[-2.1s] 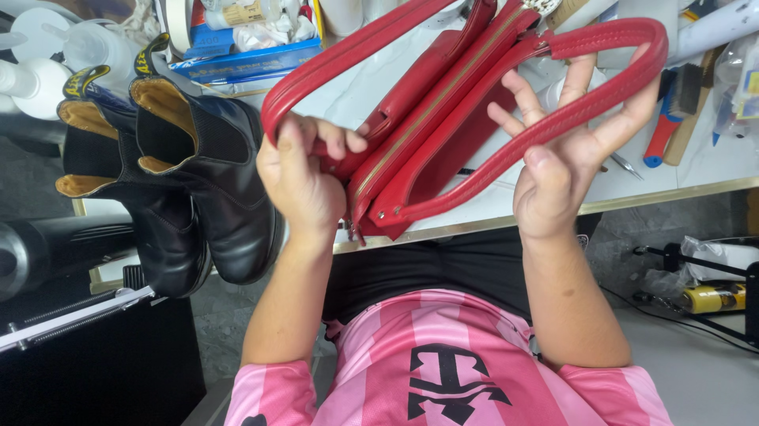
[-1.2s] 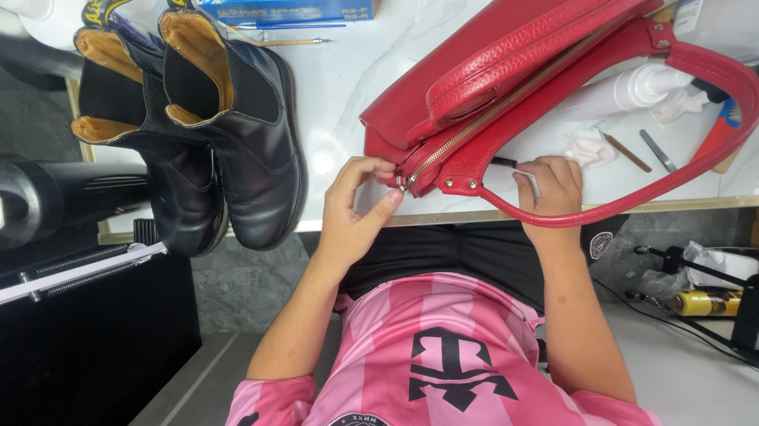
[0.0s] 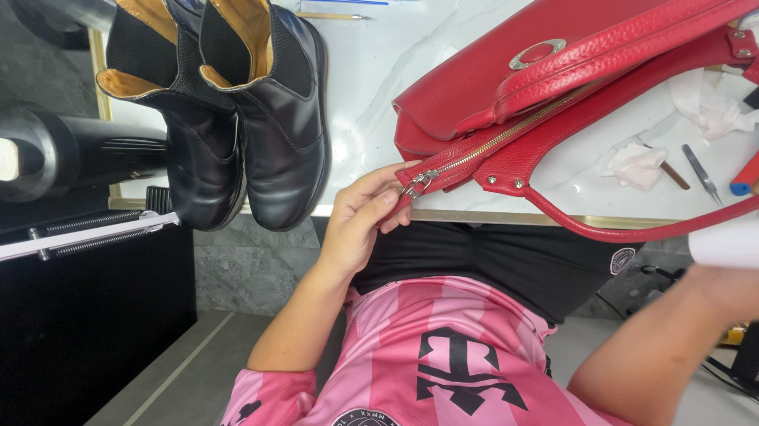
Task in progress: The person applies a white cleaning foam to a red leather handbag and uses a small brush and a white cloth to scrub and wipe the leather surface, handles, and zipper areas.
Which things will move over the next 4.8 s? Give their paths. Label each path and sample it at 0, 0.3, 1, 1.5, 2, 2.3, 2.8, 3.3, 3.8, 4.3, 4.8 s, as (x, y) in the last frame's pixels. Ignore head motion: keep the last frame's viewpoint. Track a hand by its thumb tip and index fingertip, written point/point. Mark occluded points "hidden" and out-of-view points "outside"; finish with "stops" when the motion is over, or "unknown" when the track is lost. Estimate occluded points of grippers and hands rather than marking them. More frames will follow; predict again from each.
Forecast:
red leather handbag: (557, 95) (550, 95) (564, 100) (550, 102) (549, 101) (551, 100) (544, 99) stops
white foam pump bottle: (729, 244) (644, 304) (463, 259) (469, 255) (497, 247) (485, 242) (464, 232) (459, 228) (440, 231) (452, 218) (455, 213)
small white brush with black bristles: hidden hidden (490, 281) (491, 293) (519, 299) (504, 278) (478, 273) (470, 271) (458, 272) (469, 256) (473, 261)
left hand: (396, 194)/(414, 164) (400, 198)/(407, 160) (434, 178)/(438, 165) (401, 184)/(411, 198) (433, 184)/(452, 175) (423, 205)/(416, 191) (413, 211)/(420, 169) (408, 216)/(417, 170) (410, 224)/(417, 171) (409, 229)/(416, 173) (410, 225)/(393, 164)
right hand: outside (574, 312)/(670, 264) (434, 263)/(443, 217) (439, 266)/(460, 201) (470, 265)/(530, 211) (465, 265)/(509, 190) (446, 257)/(486, 194) (446, 252)/(479, 185) (433, 265)/(453, 184) (440, 245)/(472, 167) (449, 250)/(474, 171)

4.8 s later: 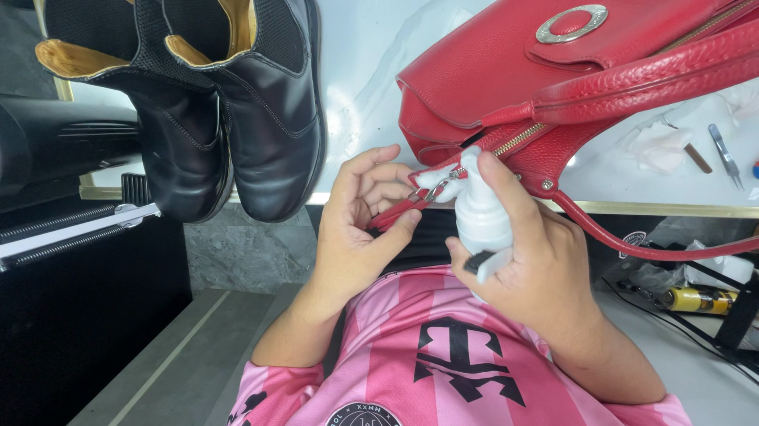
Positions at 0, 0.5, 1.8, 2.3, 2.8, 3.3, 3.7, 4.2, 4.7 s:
white foam pump bottle: (483, 220) (628, 211) (673, 128) stops
small white brush with black bristles: (490, 264) (592, 252) (477, 251) (449, 219) (452, 213) (475, 200) (430, 215) (479, 188) (488, 183)
left hand: (417, 219)/(399, 150) (421, 207)/(418, 155) (393, 179)/(399, 161) (392, 176)/(394, 158) (391, 177)/(393, 160) (393, 180)/(393, 161) (389, 176)/(387, 158) (392, 186)/(377, 181) (415, 208)/(394, 208)
right hand: (458, 245)/(494, 162) (560, 205)/(658, 192) (483, 265)/(493, 251) (468, 234)/(476, 228) (455, 226)/(467, 224) (452, 231)/(471, 215) (428, 248)/(446, 227) (475, 234)/(487, 211) (484, 222)/(494, 209)

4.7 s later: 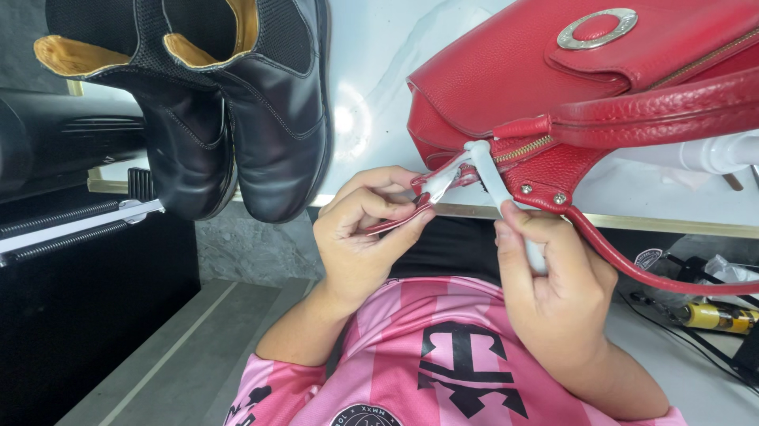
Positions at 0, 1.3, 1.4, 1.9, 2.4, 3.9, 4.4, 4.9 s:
small white brush with black bristles: (500, 193) (493, 203) (477, 223) (499, 199) (490, 209) (494, 219) (489, 223) (435, 222)
left hand: (424, 214)/(402, 213) (428, 204)/(417, 218) (432, 211)/(424, 218) (407, 185)/(402, 170) (420, 156)/(423, 139) (454, 171)/(454, 149) (393, 198)/(398, 180) (396, 205)/(400, 190)
right hand: (495, 233)/(506, 221) (496, 242)/(501, 227) (491, 246)/(497, 232) (491, 225)/(503, 215) (486, 225)/(494, 218) (500, 241)/(500, 230) (491, 238)/(499, 230) (449, 235)/(452, 228)

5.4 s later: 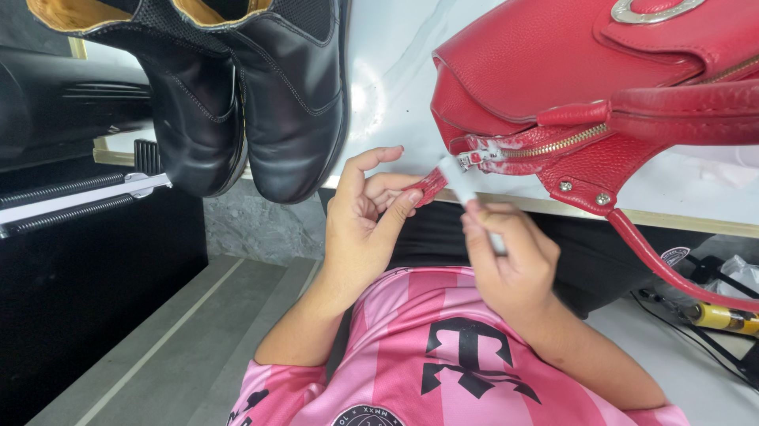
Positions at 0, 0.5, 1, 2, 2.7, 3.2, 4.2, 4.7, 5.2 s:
red leather handbag: (625, 73) (624, 72) (628, 75) (630, 67) (634, 62) (643, 61) (639, 60) (642, 59) (653, 64)
small white brush with black bristles: (467, 199) (474, 194) (467, 207) (497, 231) (501, 207) (489, 208) (495, 210) (492, 198) (502, 210)
left hand: (413, 196)/(398, 154) (412, 192)/(382, 133) (397, 198)/(384, 114) (499, 178)/(489, 172) (485, 177)/(485, 166) (494, 163)/(488, 170) (501, 162)/(492, 174) (495, 164)/(486, 171) (492, 172)/(481, 186)
right hand: (469, 218)/(474, 214) (471, 219)/(473, 209) (473, 223)/(476, 212) (518, 258)/(518, 243) (515, 236)/(520, 229) (503, 224)/(514, 227) (508, 226)/(512, 225) (502, 219)/(504, 216) (495, 230)/(492, 221)

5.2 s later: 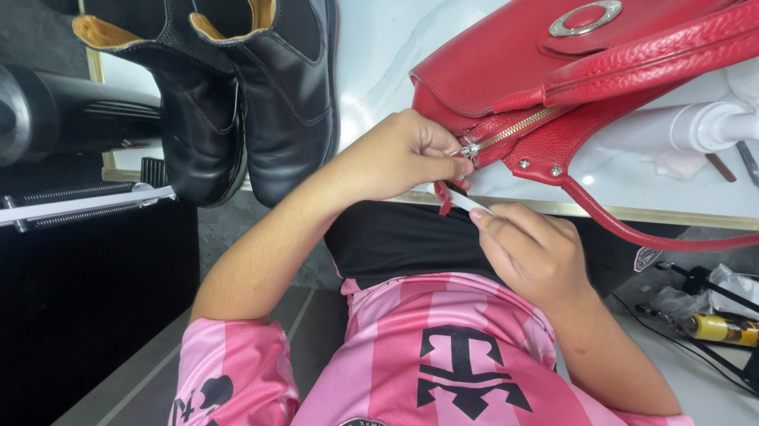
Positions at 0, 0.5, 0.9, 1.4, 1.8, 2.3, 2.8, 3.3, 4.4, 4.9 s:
red leather handbag: (584, 73) (569, 75) (563, 82) (559, 78) (554, 75) (568, 80) (577, 89) (576, 88) (564, 73) (563, 73)
small white brush with black bristles: (477, 208) (494, 179) (448, 197) (529, 158) (486, 147) (466, 155) outside (618, 180) (592, 154) (592, 154)
crumpled white cloth: (680, 162) (680, 162) (680, 162) (680, 162) (680, 162) (680, 162) (680, 162) hidden (400, 154) (418, 162)
left hand: (464, 173)/(456, 188) (426, 176)/(423, 162) (428, 194)/(418, 184) (421, 182)/(401, 197) (428, 189)/(379, 186) (432, 182)/(379, 167) (415, 179)/(401, 144) (415, 176)/(401, 140) (431, 196)/(378, 144) (427, 194)/(378, 137)
right hand: (473, 227)/(469, 218) (490, 213)/(502, 201) (480, 232)/(478, 210) (580, 161)/(565, 148) (530, 155)/(510, 132) (519, 159)/(514, 141) (709, 302)/(703, 302) (624, 193)/(643, 188) (443, 167)/(424, 138) (456, 181)/(444, 158)

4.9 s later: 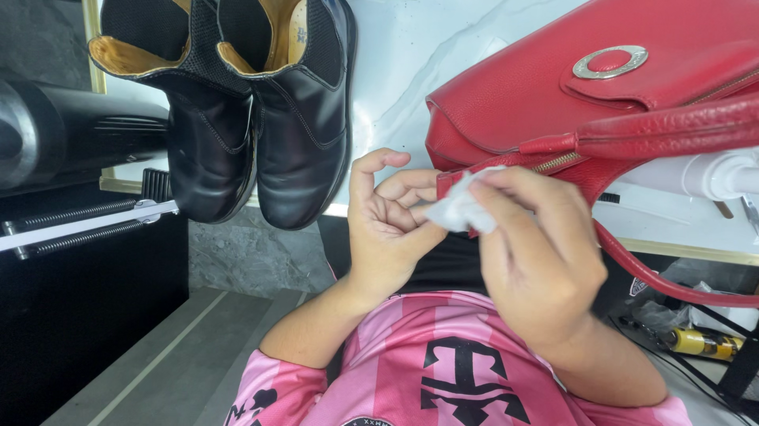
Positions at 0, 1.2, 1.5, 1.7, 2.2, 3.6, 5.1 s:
red leather handbag: (601, 111) (597, 113) (596, 114) (585, 114) (594, 117) (593, 115) (596, 110)
crumpled white cloth: (463, 205) (434, 247) (416, 259) (417, 273) (481, 252) (509, 190) (495, 184)
left hand: (447, 218)/(401, 157) (459, 210)/(444, 195) (453, 200)/(439, 189) (442, 185)/(427, 179) (468, 245)/(455, 151) (449, 213)/(457, 184) (424, 195)/(417, 165)
right hand: (485, 213)/(478, 193) (447, 224)/(444, 186) (420, 248)/(420, 231) (415, 268)/(412, 252) (484, 260)/(506, 256) (495, 190)/(501, 174) (486, 220)/(479, 198)

